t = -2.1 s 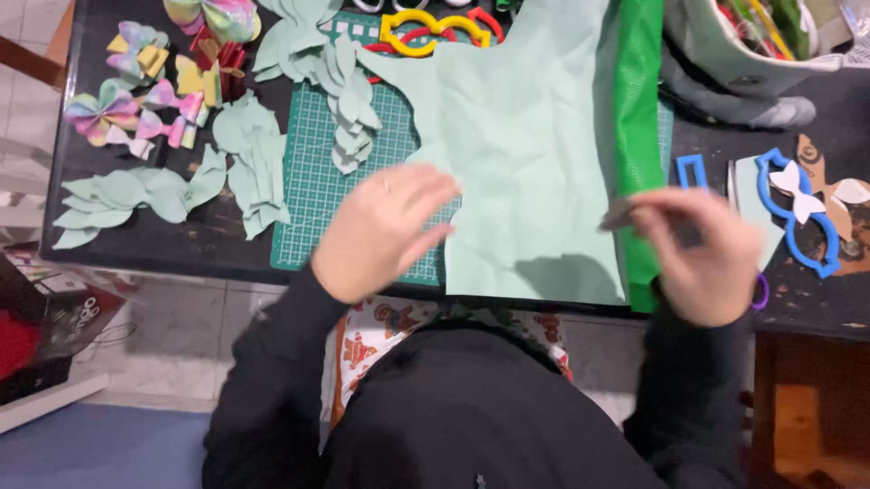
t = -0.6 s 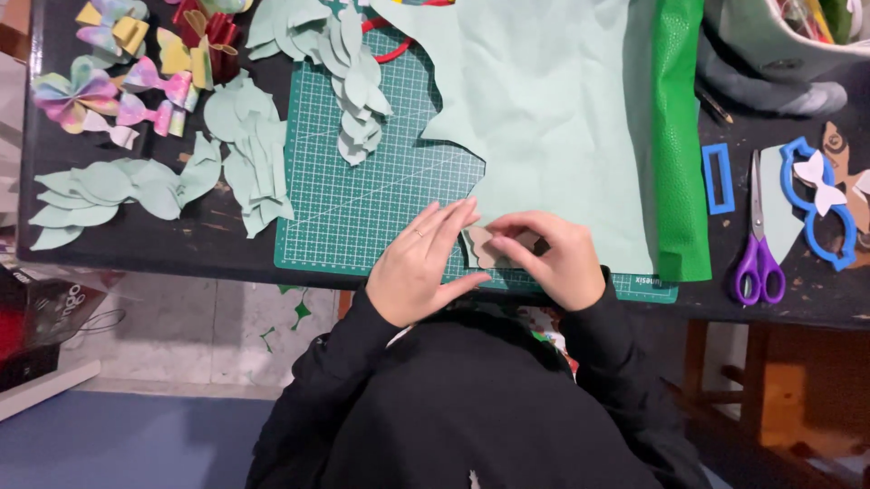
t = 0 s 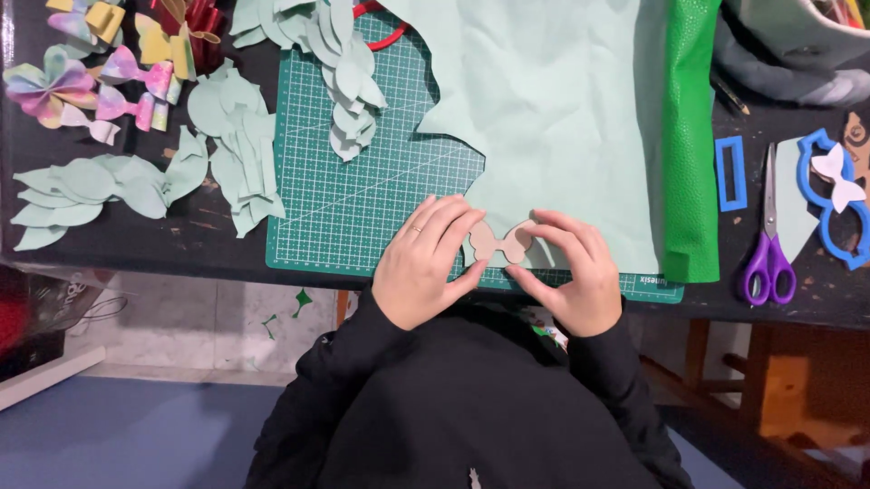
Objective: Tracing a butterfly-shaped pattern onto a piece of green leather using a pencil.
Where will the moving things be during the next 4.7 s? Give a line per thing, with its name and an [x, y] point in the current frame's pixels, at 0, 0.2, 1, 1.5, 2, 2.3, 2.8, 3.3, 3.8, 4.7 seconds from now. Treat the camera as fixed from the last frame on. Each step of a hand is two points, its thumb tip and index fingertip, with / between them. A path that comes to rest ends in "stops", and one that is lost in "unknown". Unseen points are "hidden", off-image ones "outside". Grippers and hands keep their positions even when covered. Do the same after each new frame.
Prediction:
black pencil: [729, 94] [729, 94] [729, 94] [729, 94] [729, 94] [722, 90] [822, 178] [640, 215] [628, 233] [595, 257]
left hand: [482, 260]/[480, 211] [481, 258]/[479, 209] [480, 257]/[484, 228] [527, 310]/[519, 247] [530, 310]/[518, 247] [540, 311]/[517, 243] [545, 306]/[515, 237] [554, 303]/[517, 234] [558, 294]/[521, 225] [551, 293]/[516, 243]
right hand: [513, 267]/[532, 226] [514, 265]/[532, 230] [524, 260]/[531, 233] [532, 259]/[533, 233] [742, 125]/[753, 111] [735, 110]/[744, 106] [822, 173]/[821, 167] [560, 212]/[581, 202] [551, 218]/[571, 212] [522, 243]/[533, 233]

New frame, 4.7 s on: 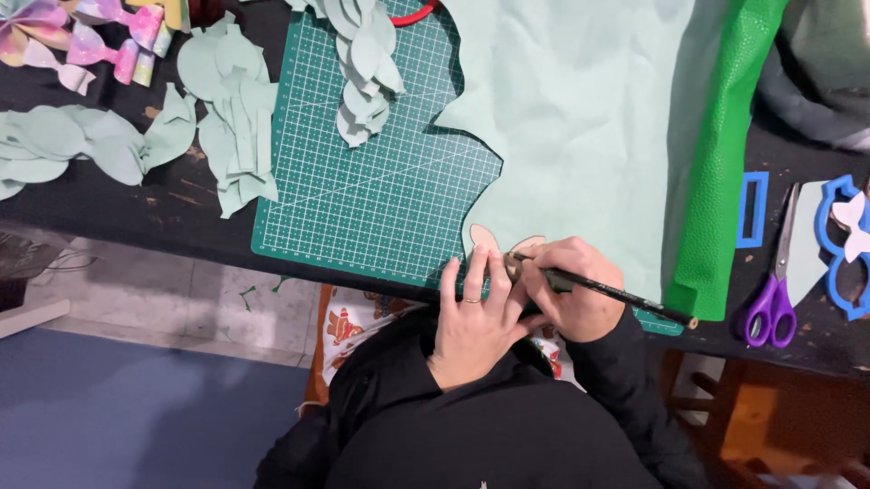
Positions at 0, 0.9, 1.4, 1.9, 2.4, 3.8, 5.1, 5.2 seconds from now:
butterfly-shaped cardboard template: [504, 253] [491, 245] [491, 245] [518, 249] [528, 255] [521, 268] [515, 266] [515, 265]
black pencil: [606, 289] [562, 254] [599, 246] [685, 272] [670, 275] [646, 303] [631, 302] [631, 299]
left hand: [551, 315]/[522, 260] [546, 312]/[513, 259] [545, 309]/[519, 260] [513, 262]/[528, 230] [526, 264]/[542, 236] [530, 263]/[543, 240] [507, 267]/[542, 248] [502, 267]/[545, 248]
right hand: [529, 262]/[544, 255] [487, 237]/[506, 228] [507, 233]/[517, 227] [588, 242]/[615, 237] [573, 244]/[605, 243] [548, 272]/[567, 281] [537, 285]/[561, 282] [536, 284]/[557, 283]

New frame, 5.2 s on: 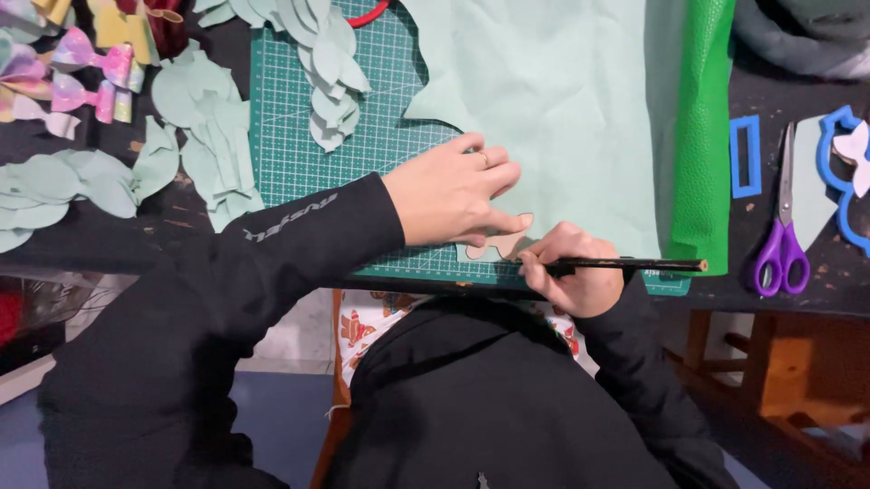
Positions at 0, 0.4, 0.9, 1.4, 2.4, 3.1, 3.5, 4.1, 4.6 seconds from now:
butterfly-shaped cardboard template: [498, 242] [495, 242] [493, 241] [491, 235] [481, 232] [472, 220] [470, 219] [471, 219] [489, 231]
black pencil: [610, 262] [599, 258] [588, 258] [568, 266] [603, 195] [569, 213] [568, 220] [567, 207] [644, 196]
left hand: [486, 245]/[526, 222] [487, 248]/[525, 223] [491, 246]/[513, 226] [487, 240]/[490, 223] [481, 296]/[483, 246] [484, 292]/[475, 249] [485, 283]/[473, 250] [489, 289]/[477, 258] [478, 268]/[479, 237]
right hand: [522, 259]/[542, 255] [511, 247]/[530, 245] [502, 248]/[519, 247] [481, 257]/[498, 258] [522, 212]/[549, 196] [487, 226]/[511, 214] [482, 218]/[506, 209] [482, 203]/[509, 196] [569, 182]/[599, 179]

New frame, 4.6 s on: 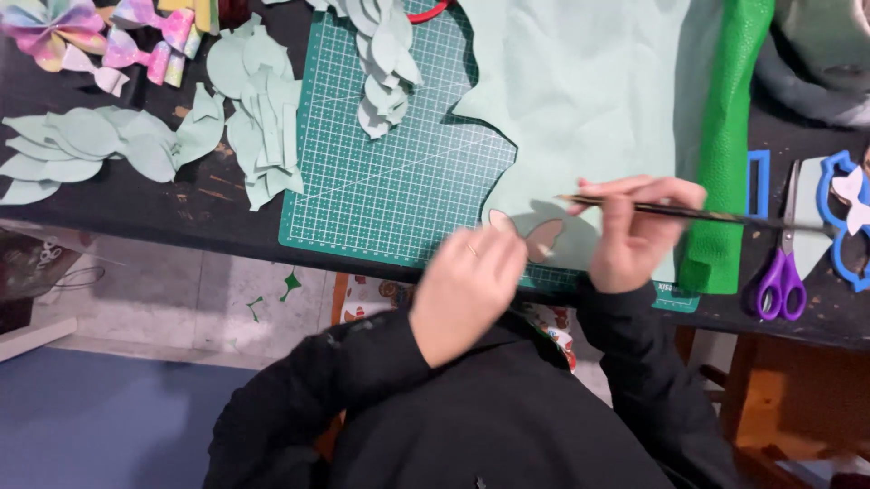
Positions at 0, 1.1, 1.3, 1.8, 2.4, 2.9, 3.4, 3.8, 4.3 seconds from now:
butterfly-shaped cardboard template: [525, 236] [597, 248] [592, 246] [595, 242] [596, 239] [595, 238] [592, 237] [590, 237] [585, 234]
black pencil: [680, 212] [668, 309] [655, 304] [650, 301] [639, 294] [643, 284] [644, 270] [642, 271] [811, 325]
left hand: [510, 272]/[514, 242] [528, 214]/[552, 198] [494, 209]/[496, 197] [514, 266]/[524, 253] [558, 256]/[586, 228] [566, 252]/[585, 225] [570, 285]/[582, 246] [571, 286]/[586, 244] [581, 291]/[605, 236]
right hand: [606, 194]/[636, 193] [629, 257]/[638, 236] [623, 252]/[633, 229] [623, 250]/[634, 228] [619, 251]/[636, 229] [614, 251]/[628, 226] [614, 255]/[622, 219] [611, 258]/[618, 225] [753, 271]/[701, 256]

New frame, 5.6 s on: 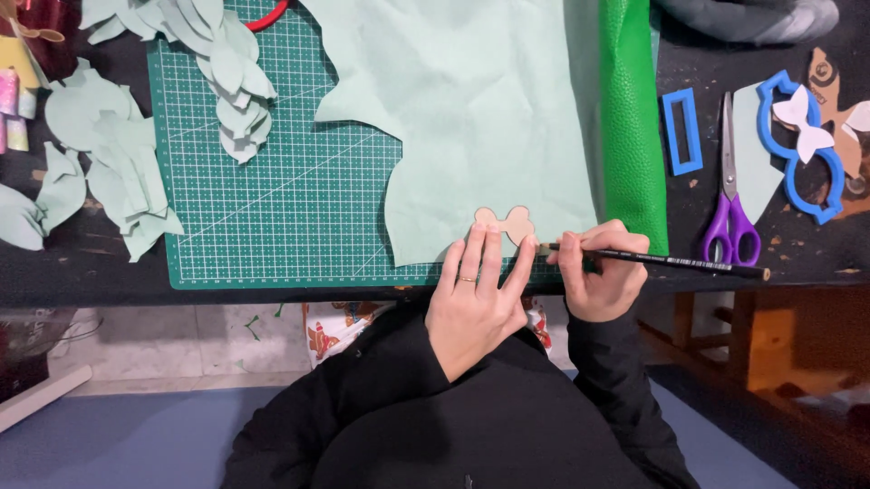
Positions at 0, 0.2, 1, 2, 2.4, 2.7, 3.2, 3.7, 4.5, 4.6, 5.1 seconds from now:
black pencil: [652, 259] [646, 260] [643, 257] [615, 229] [601, 235] [588, 222] [576, 215] [614, 216] [581, 211] [579, 211] [573, 213]
left hand: [520, 294]/[530, 236] [518, 290]/[529, 236] [516, 303]/[528, 243] [520, 307]/[522, 256] [521, 305]/[522, 255] [521, 308]/[523, 251] [522, 309]/[517, 249] stops
right hand: [565, 234]/[595, 240] [559, 229]/[585, 237] [557, 223]/[584, 232] [535, 204]/[561, 207] [522, 215]/[550, 217] [509, 210]/[536, 209] [493, 208]/[518, 204] [530, 209]/[553, 208] [499, 203]/[519, 204] [493, 204]/[516, 203] [486, 211]/[510, 208]

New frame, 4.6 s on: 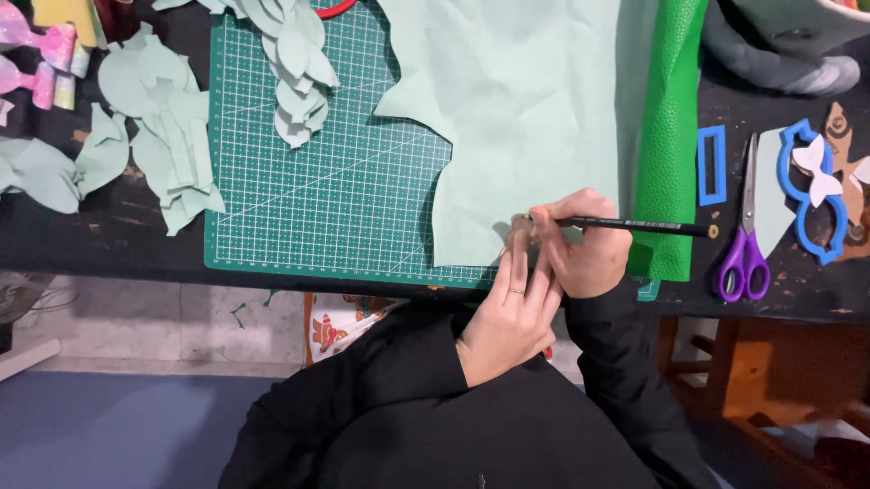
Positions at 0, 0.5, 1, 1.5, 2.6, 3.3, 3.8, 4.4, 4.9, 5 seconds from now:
butterfly-shaped cardboard template: [531, 232] [527, 231] [525, 228] [524, 226] [560, 235] [534, 238] [528, 245] stops
black pencil: [623, 224] [617, 226] [611, 227] [612, 230] [744, 250] [611, 285] [621, 261] [635, 240] [638, 276] [640, 279]
left hand: [547, 311]/[547, 255] [547, 309]/[545, 254] [547, 315]/[550, 256] [545, 318]/[550, 257] [530, 239]/[536, 221] [518, 246]/[534, 239] [523, 258]/[530, 240] [516, 260]/[543, 245] [513, 260]/[556, 249] [513, 259]/[549, 246]
right hand: [533, 209]/[559, 210] [526, 216]/[552, 215] [519, 223]/[539, 225] [517, 233]/[537, 231] [658, 225]/[680, 231] [525, 252]/[541, 262] [534, 252]/[562, 249] [552, 240]/[580, 233] [548, 240]/[567, 251] [552, 241]/[573, 252]

